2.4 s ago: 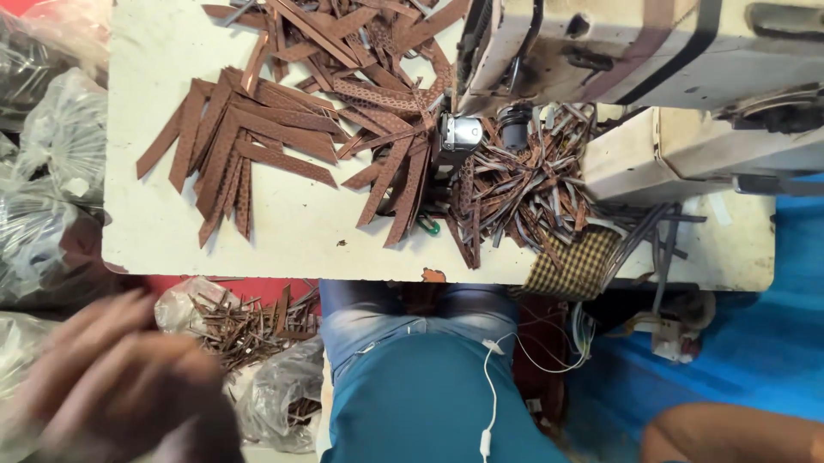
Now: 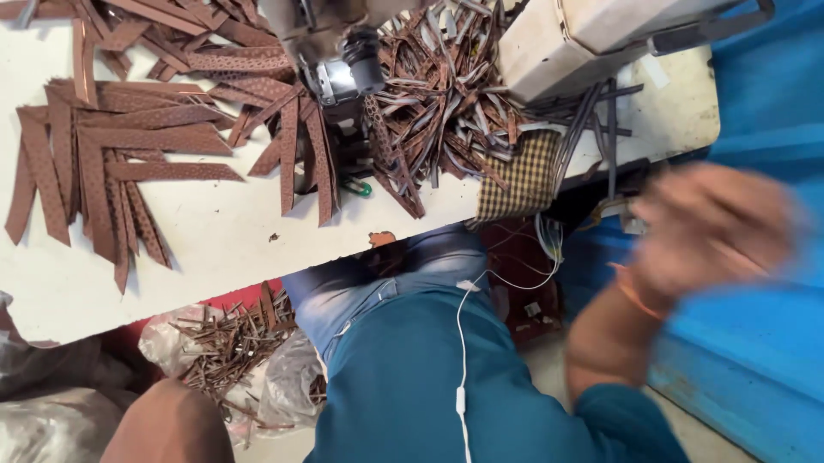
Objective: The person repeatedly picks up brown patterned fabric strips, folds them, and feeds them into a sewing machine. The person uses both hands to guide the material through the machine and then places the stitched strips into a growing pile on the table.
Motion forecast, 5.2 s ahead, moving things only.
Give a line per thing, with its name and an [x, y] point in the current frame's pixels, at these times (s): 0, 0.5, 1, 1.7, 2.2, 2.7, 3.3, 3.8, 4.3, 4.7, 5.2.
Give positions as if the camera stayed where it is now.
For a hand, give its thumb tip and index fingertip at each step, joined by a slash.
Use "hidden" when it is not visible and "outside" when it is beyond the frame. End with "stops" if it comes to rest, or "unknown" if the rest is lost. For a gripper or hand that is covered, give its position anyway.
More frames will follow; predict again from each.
brown patterned V-shaped strip: [93, 139] [93, 139] [93, 139] [93, 139] [93, 139] [93, 139] [79, 205] [44, 247] [381, 276] [392, 274] [360, 252]
thin grey cord piece: hidden hidden [518, 165] [494, 202] [406, 246] [405, 268] [376, 246] [387, 246] [374, 271] [383, 270] [362, 261]
left hand: [180, 409]/[157, 367] [298, 286]/[290, 264] [400, 267]/[407, 261] [443, 221]/[462, 236] [387, 239]/[403, 230] [396, 273]/[404, 265] [109, 208]/[82, 206] [46, 266]/[44, 255] [357, 272]/[358, 251] [373, 268]/[378, 253] [349, 250]/[350, 237]
right hand: [678, 206]/[683, 199] [478, 124]/[484, 105] [550, 185]/[557, 175] [504, 276]/[510, 258] [432, 306]/[436, 289] [407, 299]/[405, 283] [385, 256]/[381, 246] [388, 256]/[387, 246] [375, 279]/[366, 263] [387, 277]/[379, 263] [386, 301]/[379, 292]

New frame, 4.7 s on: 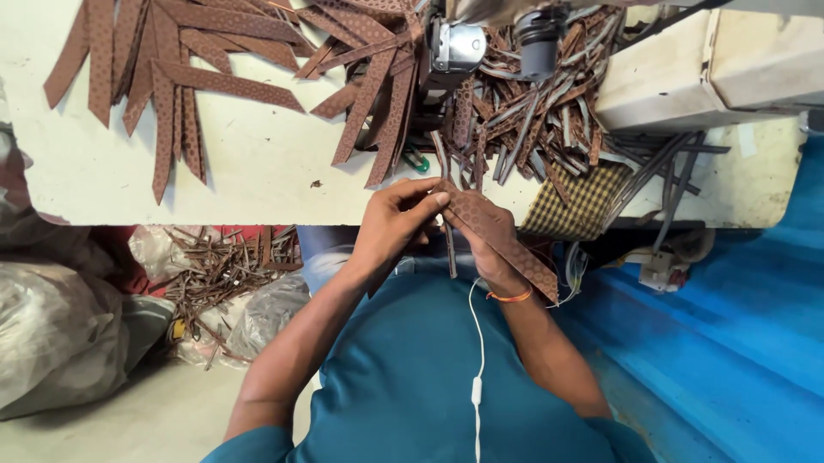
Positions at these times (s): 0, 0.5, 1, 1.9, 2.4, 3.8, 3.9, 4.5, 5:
brown patterned V-shaped strip: [463, 210] [433, 178] [454, 219] [452, 225] [452, 225] [453, 221] [450, 215] [442, 154] [427, 79]
thin grey cord piece: [447, 206] [424, 191] [451, 195] hidden hidden hidden hidden hidden hidden
left hand: [441, 199]/[444, 187] [416, 175]/[416, 164] [442, 221]/[451, 201] [445, 228]/[447, 205] [442, 226]/[445, 207] [446, 225]/[438, 218] [440, 218]/[432, 210] [433, 144]/[415, 122] [421, 67]/[406, 52]
right hand: [448, 214]/[443, 197] [438, 238]/[432, 228] [456, 201]/[455, 189] [455, 202]/[460, 188] [454, 201]/[463, 179] [458, 180]/[475, 160] [463, 182]/[471, 162] [437, 190]/[449, 153] [435, 110]/[442, 66]

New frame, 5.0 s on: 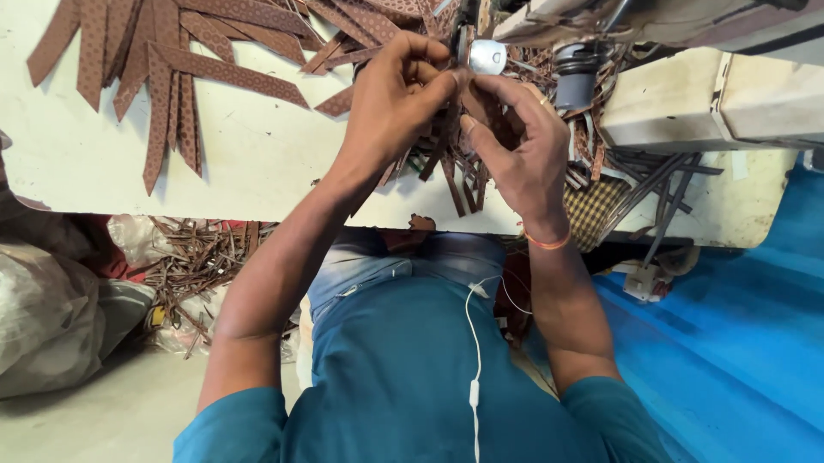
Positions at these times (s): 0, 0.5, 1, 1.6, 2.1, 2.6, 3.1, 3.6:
brown patterned V-shaped strip: [466, 93] [467, 86] [457, 80] [460, 78] [457, 67] [450, 69] [454, 55] [461, 68]
bunch of stitched brown strips: [360, 64] [360, 64] [360, 64] [360, 64] [360, 64] [360, 64] [386, 76] [388, 51]
left hand: [458, 79]/[442, 62] [454, 75]/[442, 61] [443, 72]/[446, 56] [454, 69]/[442, 42] [444, 63]/[444, 17] [445, 107]/[426, 53] [431, 43]/[441, 38] [443, 98]/[437, 67]
right hand: [470, 124]/[482, 81] [466, 119]/[478, 74] [464, 98]/[468, 84] [475, 108]/[471, 81] [492, 100]/[473, 54] [507, 131]/[504, 111] [458, 142]/[465, 104] [496, 125]/[485, 77]

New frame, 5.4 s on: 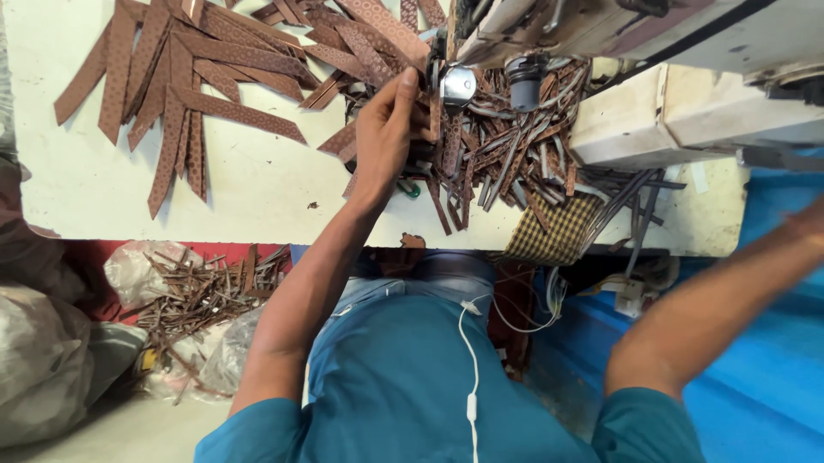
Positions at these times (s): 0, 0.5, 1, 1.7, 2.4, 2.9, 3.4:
brown patterned V-shaped strip: [420, 62] [428, 63] [414, 64] [407, 88] stops
thin grey cord piece: hidden hidden hidden [579, 125] [462, 242] [476, 167] [503, 206]
bunch of stitched brown strips: [363, 71] [379, 68] [386, 90] [368, 130] stops
left hand: [409, 79]/[432, 92] [421, 75]/[437, 99] [374, 51]/[378, 50] [395, 204]/[398, 196] [441, 226]/[447, 212] [476, 205]/[471, 180] [480, 216]/[486, 217]

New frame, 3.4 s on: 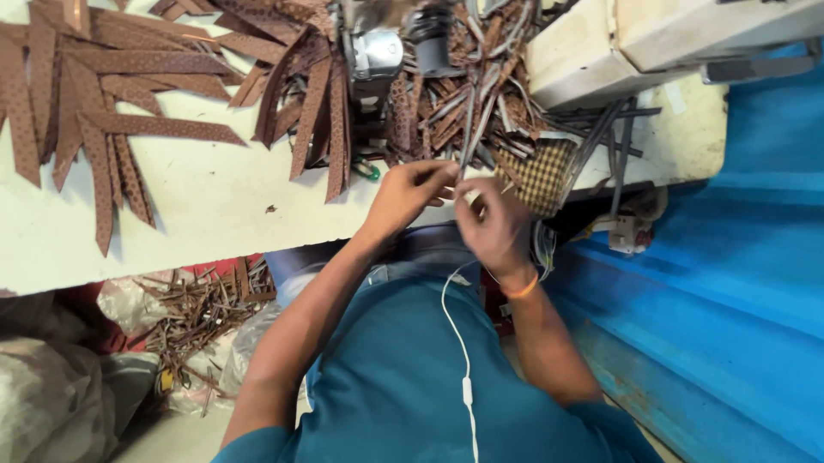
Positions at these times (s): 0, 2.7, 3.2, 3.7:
thin grey cord piece: [465, 152] [387, 186] [415, 152] [468, 123]
right hand: [459, 195]/[464, 186] [391, 196]/[393, 189] [417, 172]/[419, 165] [476, 110]/[481, 101]

